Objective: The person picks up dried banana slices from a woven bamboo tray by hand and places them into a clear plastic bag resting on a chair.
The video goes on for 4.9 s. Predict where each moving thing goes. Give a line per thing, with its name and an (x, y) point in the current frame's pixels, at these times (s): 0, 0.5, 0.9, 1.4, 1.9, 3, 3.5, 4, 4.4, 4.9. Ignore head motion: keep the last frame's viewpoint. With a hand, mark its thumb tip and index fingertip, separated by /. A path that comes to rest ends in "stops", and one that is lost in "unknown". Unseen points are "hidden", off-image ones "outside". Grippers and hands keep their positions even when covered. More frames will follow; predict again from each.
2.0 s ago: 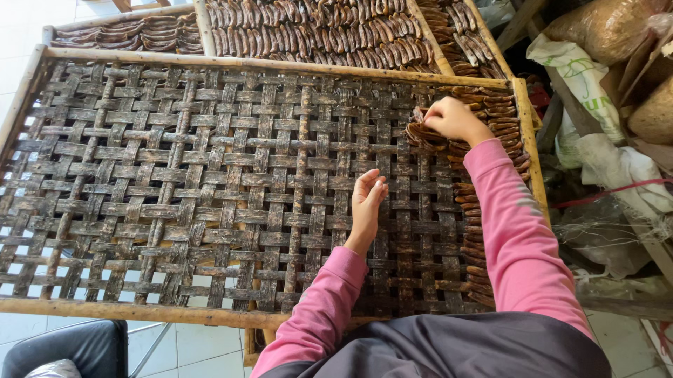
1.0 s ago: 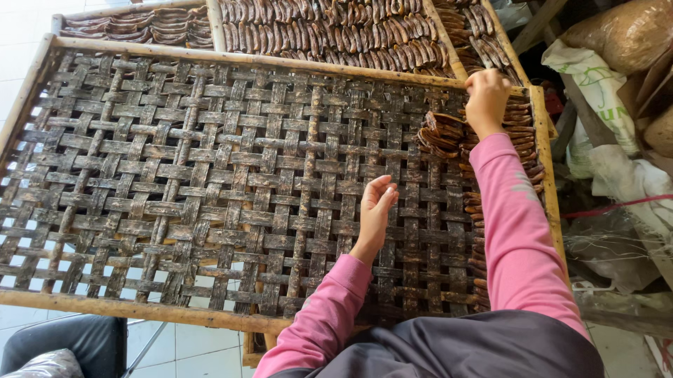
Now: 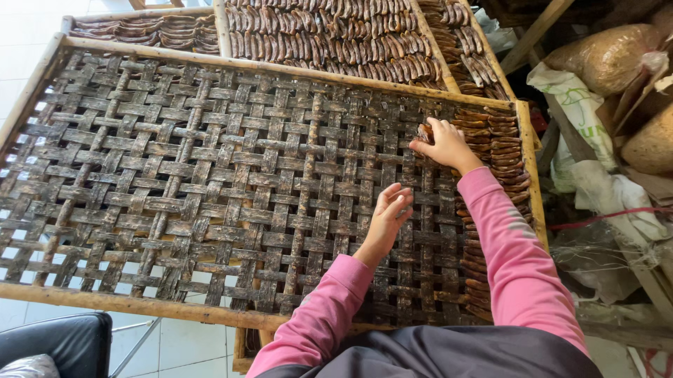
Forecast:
bunch of dried banana slices: (426, 136) (422, 142) (432, 155) (391, 200) (329, 314) outside outside outside outside outside
left hand: (400, 198)/(399, 185) (400, 196)/(407, 187) (391, 187)/(395, 177) (378, 191)/(391, 174) (331, 287)/(315, 259) outside outside outside outside outside
right hand: (414, 146)/(430, 121) (416, 153)/(425, 137) (421, 157)/(424, 146) (400, 199)/(392, 181) (343, 299)/(314, 269) outside outside outside outside outside

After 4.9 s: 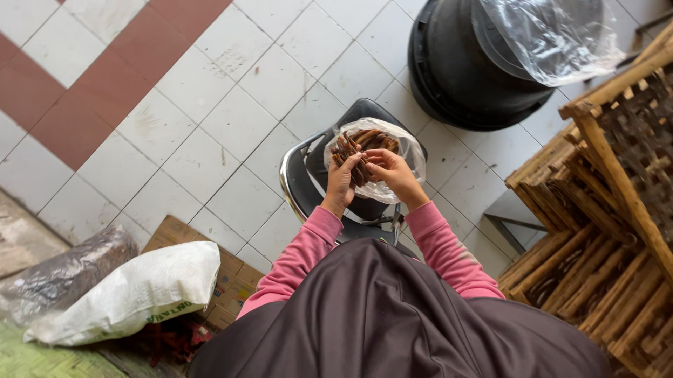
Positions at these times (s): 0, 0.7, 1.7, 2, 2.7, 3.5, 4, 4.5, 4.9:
bunch of dried banana slices: (349, 159) (348, 164) (354, 170) (355, 173) (362, 169) (343, 174) stops
left hand: (358, 155)/(356, 148) (355, 161)/(352, 153) (361, 169)/(357, 159) (362, 172)/(358, 162) (368, 165)/(369, 158) (347, 169)/(344, 164) stops
right hand: (370, 165)/(367, 156) (385, 154)/(381, 148) (375, 147)/(376, 142) (386, 129)/(387, 133) (380, 160)/(375, 155) (367, 136)/(367, 135) (373, 135)/(375, 137) (368, 132)/(368, 132) (356, 145)/(356, 139)

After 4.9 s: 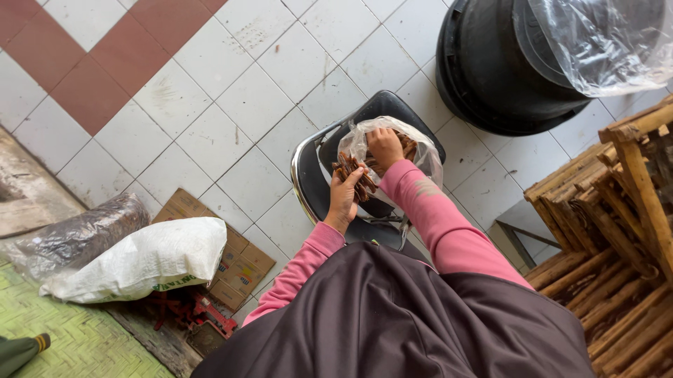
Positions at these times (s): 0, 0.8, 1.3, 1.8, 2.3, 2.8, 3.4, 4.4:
bunch of dried banana slices: (354, 175) (349, 175) (352, 171) (345, 171) (344, 168) (349, 166) (324, 163) (337, 161)
left hand: (359, 170)/(357, 165) (355, 171)/(353, 166) (358, 168)/(354, 160) (355, 163)/(349, 159) (353, 165)/(347, 160) (356, 164)/(350, 155) (335, 152)/(328, 155) (352, 160)/(336, 152)
right hand: (374, 140)/(374, 134) (382, 136)/(380, 132) (369, 149)/(366, 146) (383, 132)/(388, 125) (389, 115)/(394, 117) (377, 141)/(368, 143) (384, 147)/(381, 140) (383, 127)/(383, 128)

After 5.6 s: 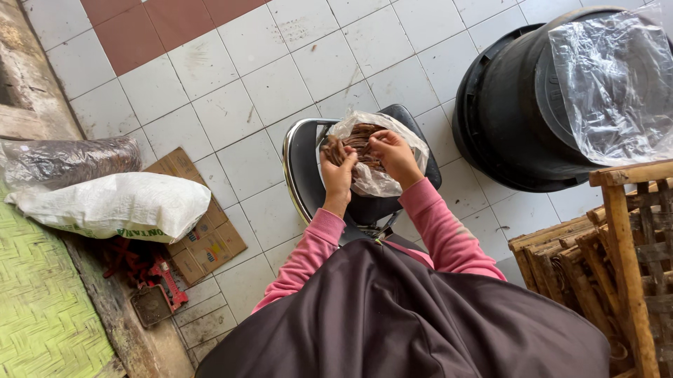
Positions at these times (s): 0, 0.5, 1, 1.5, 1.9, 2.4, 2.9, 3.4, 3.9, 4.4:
bunch of dried banana slices: (336, 152) (326, 154) (334, 153) (339, 147) (336, 146) (315, 141) (320, 149) (334, 148) (344, 150) (345, 149)
left hand: (354, 153)/(339, 146) (341, 153)/(327, 147) (344, 153)/(337, 145) (350, 148)/(346, 144) (349, 145)/(345, 141) (324, 138)/(323, 137) (329, 148)/(327, 145) (344, 151)/(340, 143) (353, 153)/(345, 142) (353, 153)/(346, 142)
right hand: (372, 140)/(372, 137) (367, 126)/(368, 125) (361, 128)/(362, 122) (354, 158)/(353, 146) (353, 155)/(357, 144) (352, 144)/(353, 137) (358, 140)/(353, 132) (365, 139)/(358, 134) (354, 141)/(350, 141) (360, 143)/(354, 137)

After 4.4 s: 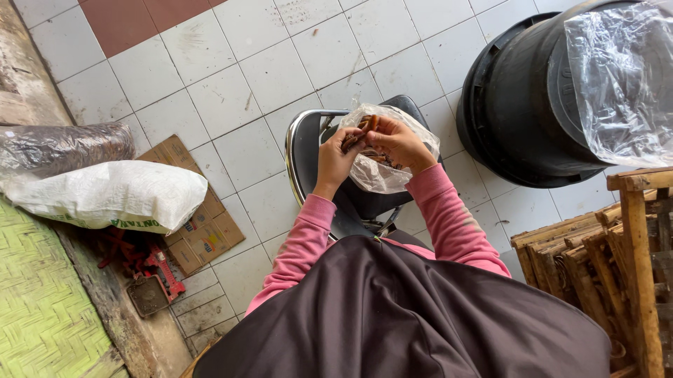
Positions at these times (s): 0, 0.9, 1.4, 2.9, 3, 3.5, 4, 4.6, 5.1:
bunch of dried banana slices: (355, 138) (332, 142) (332, 143) (332, 144) (333, 143) (333, 143) (332, 146) (333, 146) (331, 138)
left hand: (363, 142)/(357, 130) (347, 146)/(332, 135) (348, 147)/(331, 135) (347, 147)/(331, 135) (347, 147)/(331, 135) (348, 147)/(332, 135) (350, 149)/(332, 137) (340, 141)/(335, 132) (341, 139)/(337, 126)
right hand: (370, 131)/(364, 126) (364, 134)/(363, 129) (368, 131)/(369, 125) (364, 130)/(367, 128) (365, 128)/(365, 124) (370, 125)/(369, 121) (366, 127)/(369, 123) (360, 129)/(351, 132) (349, 140)/(347, 132)

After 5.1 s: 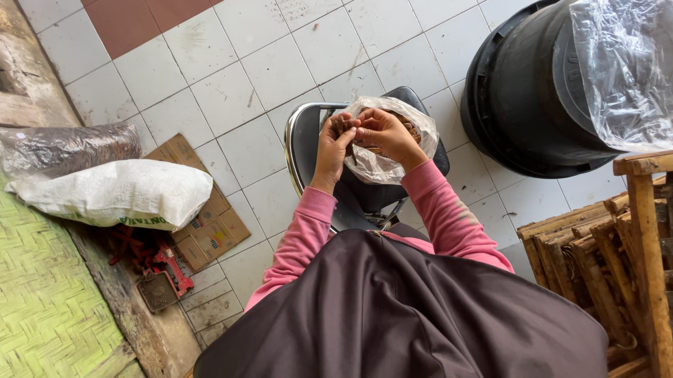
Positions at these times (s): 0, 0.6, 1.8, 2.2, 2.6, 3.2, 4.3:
bunch of dried banana slices: (343, 127) (325, 129) (324, 125) (329, 125) (342, 121) (325, 130) hidden
left hand: (352, 128)/(349, 115) (346, 126)/(327, 117) (331, 123)/(322, 111) (335, 123)/(327, 111) (357, 127)/(343, 110) (344, 140)/(323, 124) (359, 142)/(312, 138)
right hand: (361, 129)/(359, 120) (374, 124)/(375, 122) (379, 119)/(372, 116) (371, 117)/(370, 116) (362, 112)/(357, 111) (359, 124)/(351, 120) (381, 124)/(381, 121)

